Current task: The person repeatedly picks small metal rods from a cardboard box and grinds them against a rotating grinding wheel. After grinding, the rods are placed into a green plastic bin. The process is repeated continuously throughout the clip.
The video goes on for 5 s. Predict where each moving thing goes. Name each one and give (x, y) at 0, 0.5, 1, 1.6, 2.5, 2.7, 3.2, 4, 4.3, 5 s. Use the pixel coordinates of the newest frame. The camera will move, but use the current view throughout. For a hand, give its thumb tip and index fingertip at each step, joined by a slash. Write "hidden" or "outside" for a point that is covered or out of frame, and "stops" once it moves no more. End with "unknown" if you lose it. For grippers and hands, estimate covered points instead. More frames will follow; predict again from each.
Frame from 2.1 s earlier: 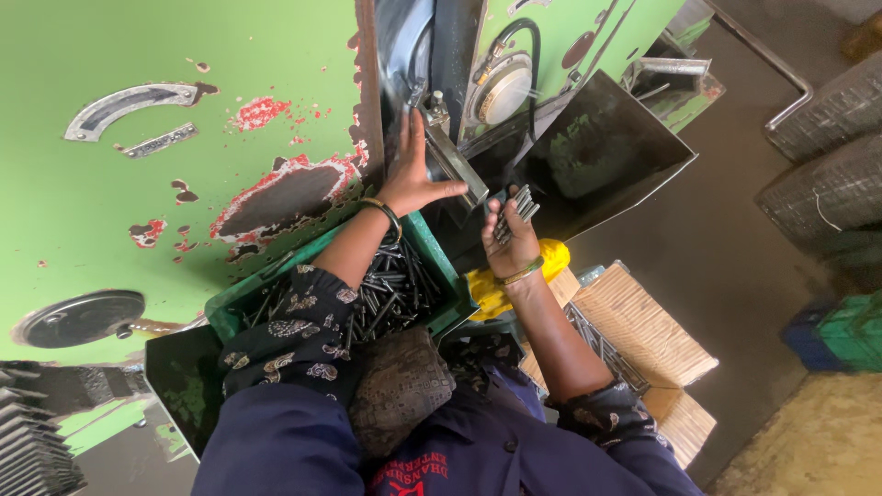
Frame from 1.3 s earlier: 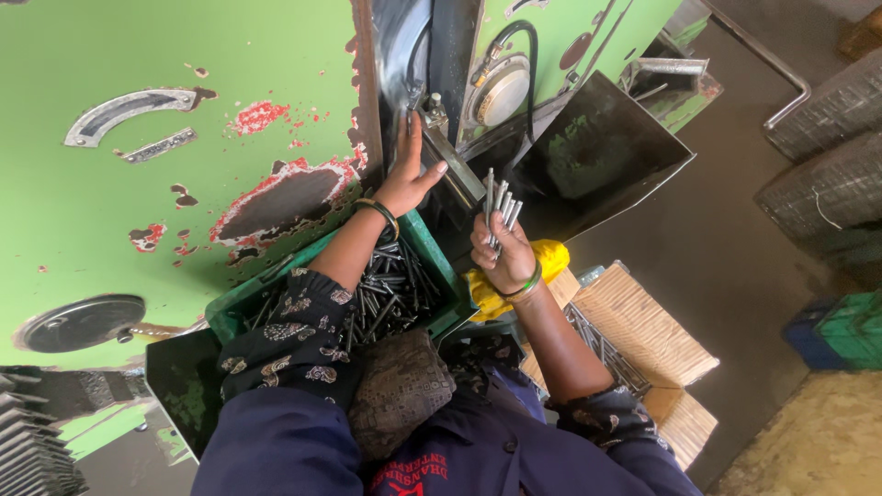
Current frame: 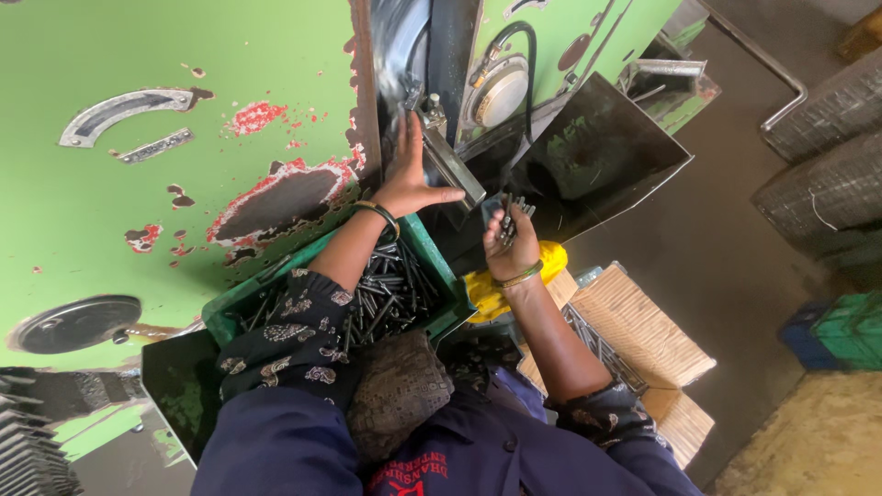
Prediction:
bunch of small metal rods: (513, 220) (506, 211) (493, 215) (507, 213) (503, 214) (505, 213) (501, 213) stops
left hand: (459, 197)/(407, 110) (446, 169)/(409, 111) (459, 194)/(408, 109) (439, 153)/(411, 107) (443, 167)/(411, 111) (446, 165)/(411, 109) (446, 167)/(411, 109) (451, 178)/(410, 110) (445, 170)/(410, 112) (454, 187)/(409, 111)
right hand: (516, 205)/(504, 204) (510, 206)/(498, 191) (492, 213)/(482, 215) (507, 203)/(501, 185) (502, 204)/(496, 209) (499, 207)/(494, 217) (504, 204)/(490, 200) (497, 206)/(480, 191) (500, 205)/(488, 208) (495, 209)/(490, 208)

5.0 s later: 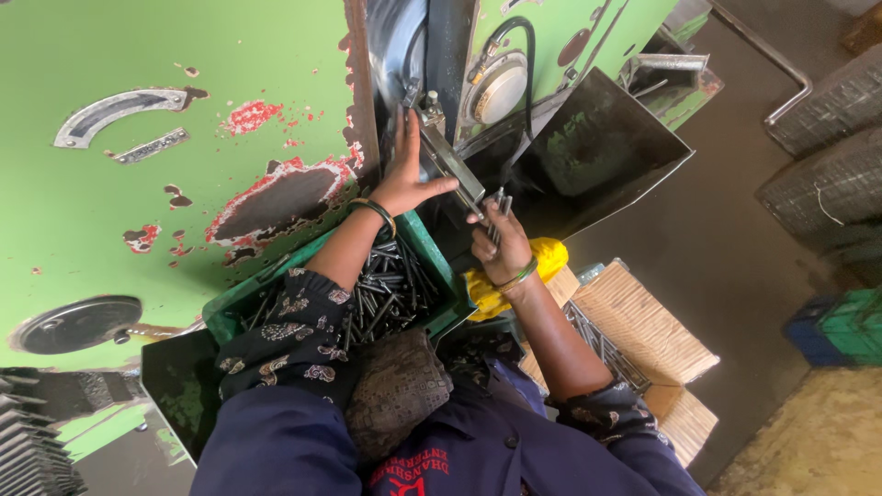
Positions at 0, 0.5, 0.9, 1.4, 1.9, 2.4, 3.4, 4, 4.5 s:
left hand: (453, 185)/(407, 109) (450, 169)/(407, 107) (450, 176)/(409, 109) (441, 163)/(409, 109) (459, 198)/(405, 107) (437, 148)/(409, 103) (438, 160)/(407, 110) (453, 184)/(406, 108) (457, 193)/(406, 108)
right hand: (494, 207)/(490, 206) (510, 207)/(510, 197) (511, 203)/(507, 187) (494, 213)/(488, 177) (491, 209)/(483, 180) (503, 201)/(499, 177) (502, 203)/(497, 209) (500, 204)/(488, 211) (502, 201)/(490, 186)

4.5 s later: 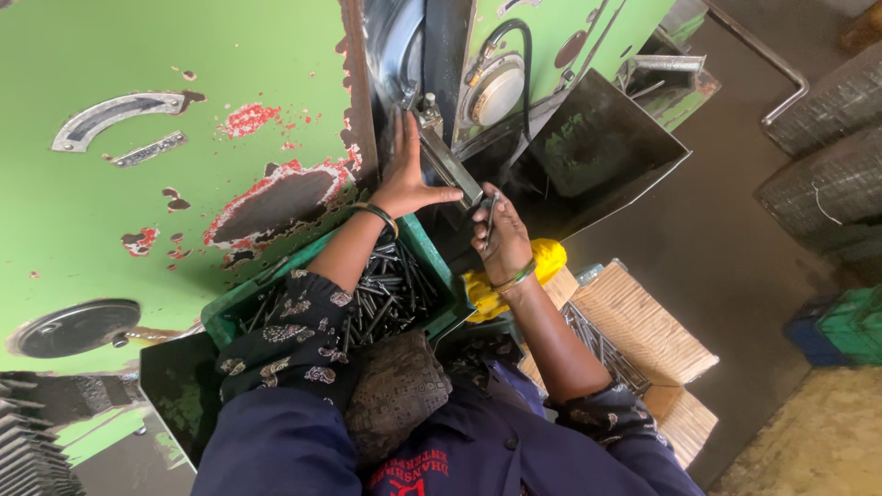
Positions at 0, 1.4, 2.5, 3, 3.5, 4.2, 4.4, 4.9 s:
left hand: (456, 195)/(405, 110) (444, 167)/(406, 107) (441, 166)/(406, 110) (438, 164)/(408, 110) (419, 142)/(405, 113) (408, 127)/(402, 120) (404, 120)/(399, 113) (413, 130)/(402, 112)
right hand: (502, 202)/(489, 188) (493, 207)/(484, 210) (496, 206)/(487, 209) stops

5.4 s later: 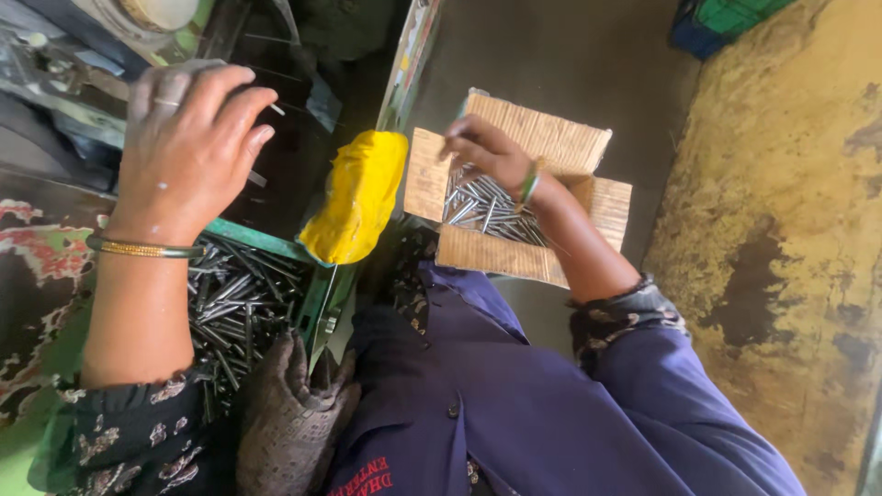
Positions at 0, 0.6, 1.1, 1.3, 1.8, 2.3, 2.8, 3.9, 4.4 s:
bunch of small metal rods: hidden hidden hidden hidden hidden (488, 180) (501, 185) (499, 192) (508, 191)
left hand: (269, 134)/(265, 100) (320, 212)/(316, 163) (315, 228)/(303, 189) (374, 264)/(375, 223) (438, 269)/(453, 243) (433, 264)/(444, 242) stops
right hand: (457, 143)/(449, 140) (480, 209)/(496, 159) (474, 215)/(500, 159) (476, 218)/(500, 163) (476, 213)/(485, 175) (480, 197)/(493, 169) (484, 188)/(482, 188) (479, 193)/(476, 186) (488, 184)/(484, 183)

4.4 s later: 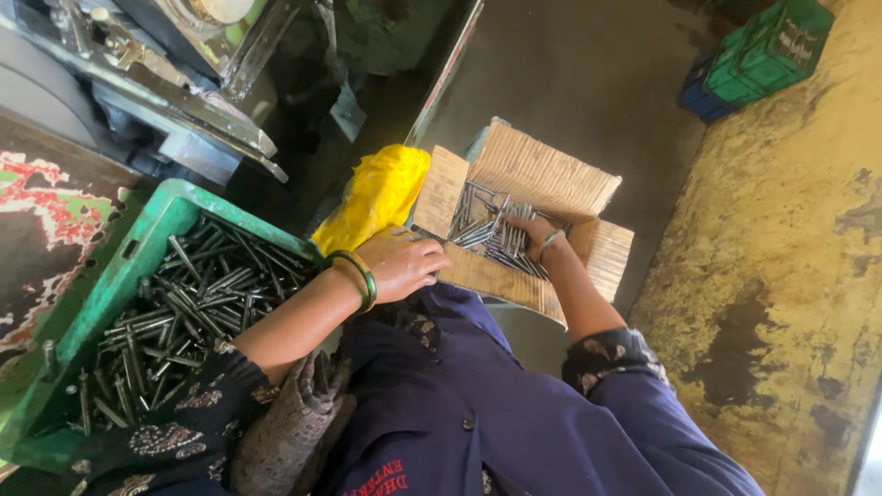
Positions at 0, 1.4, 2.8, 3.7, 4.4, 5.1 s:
bunch of small metal rods: (515, 225) (348, 140) (357, 123) (348, 132) (362, 127) (341, 139)
left hand: (433, 285)/(445, 265) (154, 29)/outside (262, 108)/(124, 28) (229, 74)/(128, 18) (227, 80)/(124, 20) (264, 105)/(124, 26)
right hand: (497, 215)/(493, 213) (328, 119)/(332, 122) (341, 108)/(334, 100) (332, 109)/(323, 106) (348, 102)/(336, 93) (325, 114)/(319, 123)

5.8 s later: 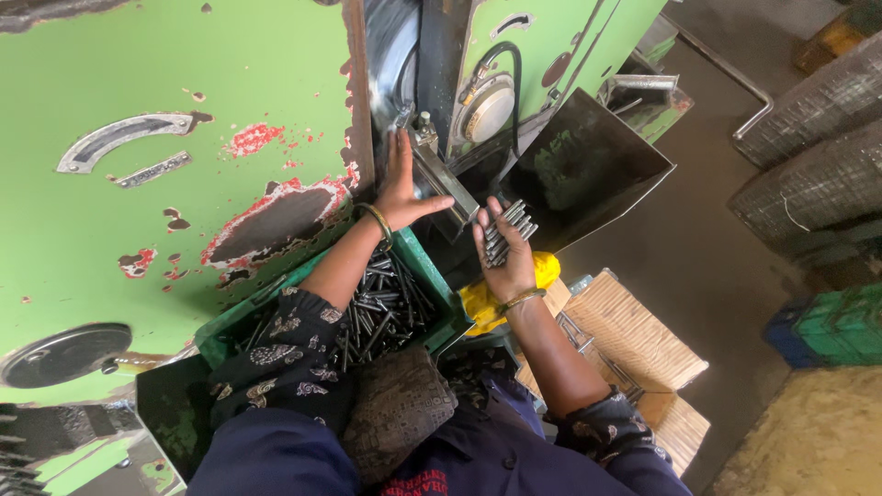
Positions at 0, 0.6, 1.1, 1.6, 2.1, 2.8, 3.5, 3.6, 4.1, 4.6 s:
bunch of small metal rods: (507, 233) (503, 236) (491, 234) (498, 236) (490, 252) (501, 238) (494, 243) (494, 243) (508, 235) (500, 233)
left hand: (449, 203)/(398, 128) (435, 175)/(399, 126) (453, 211)/(397, 129) (446, 187)/(397, 127) (441, 185)/(400, 130) (439, 176)/(399, 127) (451, 201)/(399, 128) (450, 199)/(399, 128) (451, 204)/(398, 129) (436, 175)/(399, 124)
right hand: (502, 219)/(498, 203) (507, 223)/(494, 229) (488, 221)/(480, 226) (497, 223)/(492, 204) (479, 249)/(468, 228) (496, 219)/(490, 208) (488, 233)/(484, 233) (489, 230)/(485, 231) (507, 221)/(508, 212) (510, 226)/(495, 205)

